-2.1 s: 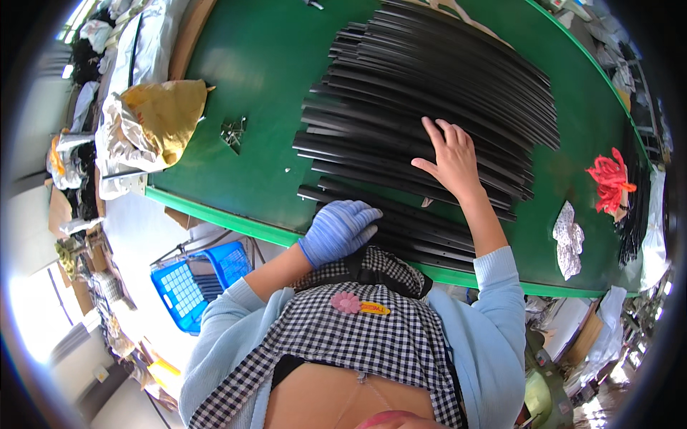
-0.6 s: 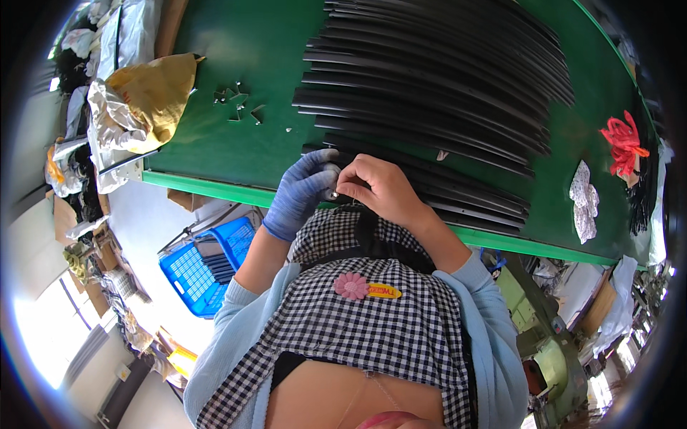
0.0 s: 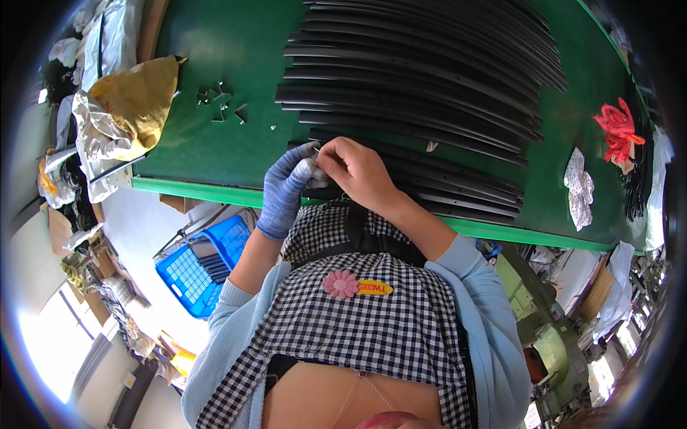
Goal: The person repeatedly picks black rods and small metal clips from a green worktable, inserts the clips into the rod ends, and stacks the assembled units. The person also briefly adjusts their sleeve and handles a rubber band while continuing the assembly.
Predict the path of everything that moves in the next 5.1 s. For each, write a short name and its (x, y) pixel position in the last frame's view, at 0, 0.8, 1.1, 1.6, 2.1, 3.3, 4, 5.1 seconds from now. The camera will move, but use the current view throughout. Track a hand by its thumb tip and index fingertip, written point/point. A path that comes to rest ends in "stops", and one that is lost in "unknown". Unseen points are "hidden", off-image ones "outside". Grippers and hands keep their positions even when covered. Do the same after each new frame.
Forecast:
black rod: (419, 131) (417, 158) (415, 164) (406, 184) (413, 191) (408, 173) hidden hidden
black rod: hidden (400, 114) (400, 114) (400, 114) (400, 114) (400, 114) (403, 115) (376, 181)
small metal spring clip: (317, 153) (292, 145) (295, 156) (289, 189) hidden hidden hidden hidden
small metal spring clip: hidden hidden hidden hidden hidden (274, 126) (301, 127) (256, 179)
left hand: (306, 160)/(313, 147) (274, 152)/(280, 136) (284, 171)/(287, 143) (268, 198)/(317, 152) (279, 180)/(347, 168) (273, 121)/(269, 114) (288, 134)/(292, 125) (230, 182)/(287, 156)
right hand: (322, 160)/(328, 156) (350, 155)/(372, 148) (357, 161)/(379, 162) (356, 184)/(380, 181) (365, 192)/(384, 192) (332, 156)/(332, 146) (358, 115)/(367, 98) (393, 198)/(397, 163)

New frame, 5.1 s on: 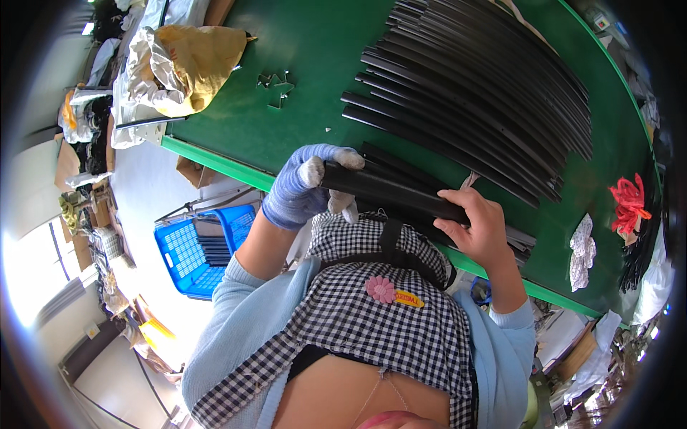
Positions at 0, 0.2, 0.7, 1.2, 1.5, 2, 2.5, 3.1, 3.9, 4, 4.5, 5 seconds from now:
black rod: (447, 150) (447, 150) (447, 150) (447, 150) (447, 150) (447, 150) (447, 150) (457, 164) (459, 209) (458, 207) (458, 204) (445, 195)
small metal spring clip: hidden hidden hidden (273, 113) (281, 106) (365, 140) (385, 176) (352, 121) hidden hidden hidden hidden
left hand: (299, 167)/(356, 160) (323, 156)/(371, 159) (313, 144)/(345, 139) (272, 114)/(268, 109) (281, 113)/(274, 108) (359, 142)/(361, 137) (393, 198)/(391, 162) (334, 113)/(346, 111) (357, 163)/(401, 166) (357, 157)/(405, 162) (332, 143)/(363, 131) (286, 95)/(280, 88)
right hand: (432, 223)/(444, 193) (438, 227)/(450, 198) (436, 216)/(446, 191) (419, 183)/(429, 167) (418, 172)/(426, 156) (388, 161)/(389, 144) (390, 173)/(379, 178) (419, 139)/(436, 149) (444, 193)/(458, 209) (443, 193)/(456, 210) (437, 181)/(451, 190) (405, 170)/(410, 160)

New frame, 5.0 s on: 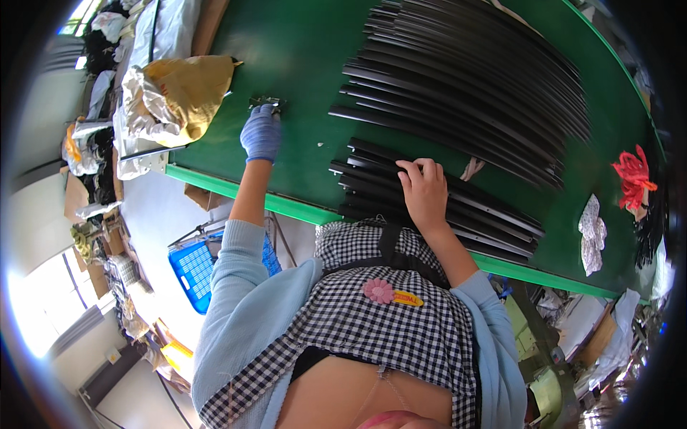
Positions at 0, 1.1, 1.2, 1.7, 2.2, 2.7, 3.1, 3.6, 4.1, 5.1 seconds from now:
black rod: (442, 139) (442, 139) (442, 139) (443, 137) (427, 149) (434, 180) (437, 207) (439, 208) (443, 216) (448, 208)
small metal spring clip: (273, 108) (376, 161) (378, 165) (350, 139) (303, 132) (324, 156) hidden hidden hidden hidden
left hand: (278, 114)/(272, 109) (365, 155)/(367, 147) (369, 159)/(373, 149) (335, 139)/(346, 129) (285, 134)/(292, 118) (314, 166)/(326, 135) (312, 174)/(362, 164) (332, 179)/(369, 171) (349, 190)/(345, 157) (312, 157)/(319, 148)
right hand: (400, 175)/(403, 164) (384, 162)/(380, 153) (382, 167)/(381, 158) (386, 139)/(391, 125) (390, 152)/(407, 136) (409, 194)/(426, 170) (416, 222)/(435, 193) (420, 221)/(439, 197) (427, 226)/(438, 207) (424, 219)/(438, 201)

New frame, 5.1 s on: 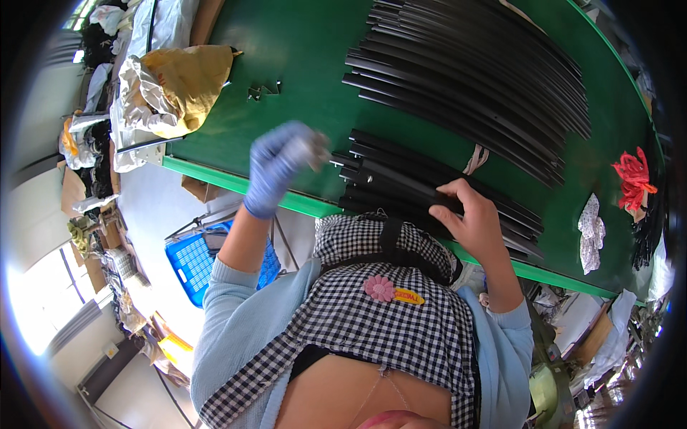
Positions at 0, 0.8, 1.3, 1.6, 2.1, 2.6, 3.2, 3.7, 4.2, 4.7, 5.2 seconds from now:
black rod: (462, 130) (462, 130) (462, 130) (464, 135) (458, 154) (452, 198) (452, 214) (455, 203) (448, 196) hidden hidden
small metal spring clip: (320, 150) (384, 162) (394, 151) (365, 102) (348, 115) (343, 183) hidden hidden hidden hidden hidden
small metal spring clip: hidden hidden hidden hidden hidden hidden hidden hidden (289, 97) (387, 141) (375, 148)
left hand: (312, 148)/(319, 139) (387, 173)/(386, 157) (391, 173)/(388, 138) (365, 102)/(361, 96) (331, 118)/(340, 108) (320, 191)/(377, 160) (347, 176)/(397, 173) (325, 134)/(335, 120) (294, 103)/(286, 100) (376, 159)/(374, 152) (366, 144)/(373, 138)
right hand: (426, 213)/(440, 195) (396, 152)/(373, 166) (404, 153)/(383, 168) (420, 136)/(428, 125) (421, 137)/(442, 146) (422, 191)/(445, 196) (431, 202)/(446, 211) (424, 188)/(440, 190) (404, 181)/(410, 173) (392, 146)/(379, 142) (380, 160)/(390, 151)

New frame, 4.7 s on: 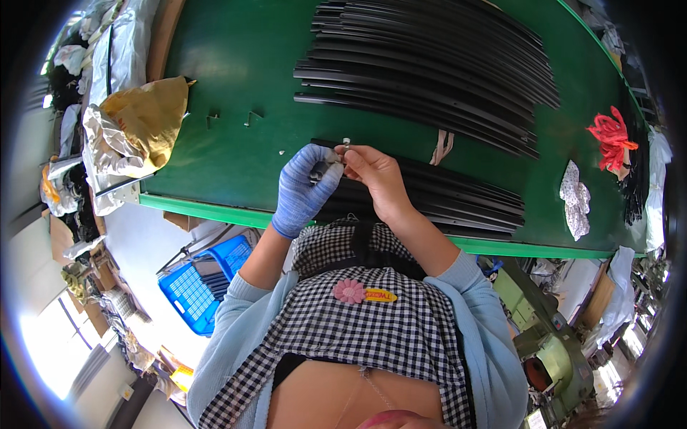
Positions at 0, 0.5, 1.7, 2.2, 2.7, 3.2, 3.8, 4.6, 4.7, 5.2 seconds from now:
black rod: (413, 117) (413, 117) (397, 183) (413, 203) (411, 206) (409, 222) (421, 201) hidden hidden hidden
small metal spring clip: (345, 148) (334, 156) (270, 180) (295, 187) (316, 193) (322, 227) hidden hidden hidden hidden
small metal spring clip: (252, 117) (252, 117) (252, 117) (252, 117) (252, 117) (252, 117) (252, 117) (366, 188) (369, 185) (334, 152)
left hand: (336, 168)/(334, 161) (324, 155)/(332, 147) (253, 179)/(300, 146) (285, 168)/(339, 161) (288, 179)/(327, 162) (313, 241)/(311, 224) (247, 127)/(241, 118) (359, 173)/(365, 171) (364, 175)/(371, 168) (325, 146)/(331, 136)
right hand: (349, 153)/(337, 150) (340, 168)/(349, 157) (408, 169)/(429, 191) (420, 188)/(426, 209) (420, 193)/(434, 213) (414, 210)/(424, 241) (397, 203)/(405, 183) (375, 185)/(369, 186) (376, 176)/(368, 197) (379, 103)/(389, 104)

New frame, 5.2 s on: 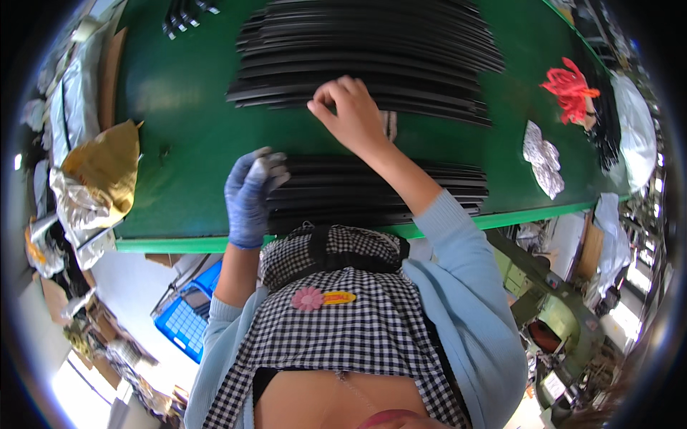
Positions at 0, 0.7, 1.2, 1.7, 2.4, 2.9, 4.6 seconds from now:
black rod: (381, 106) (342, 142) (332, 197) (360, 205) (413, 232) (374, 279) (396, 222)
small metal spring clip: (275, 166) (164, 175) (135, 272) hidden hidden hidden (285, 230)
left hand: (263, 163)/(269, 152) (153, 184)/(170, 156) (174, 240)/(220, 185) (210, 223)/(268, 200) (287, 299)/(305, 275) (317, 304)/(320, 295) (313, 207)/(311, 205)
right hand: (310, 108)/(321, 107) (350, 162)/(354, 137) (365, 218)/(367, 182) (386, 228)/(393, 192) (427, 251)/(431, 231) (374, 294)/(348, 280) (385, 213)/(378, 163)

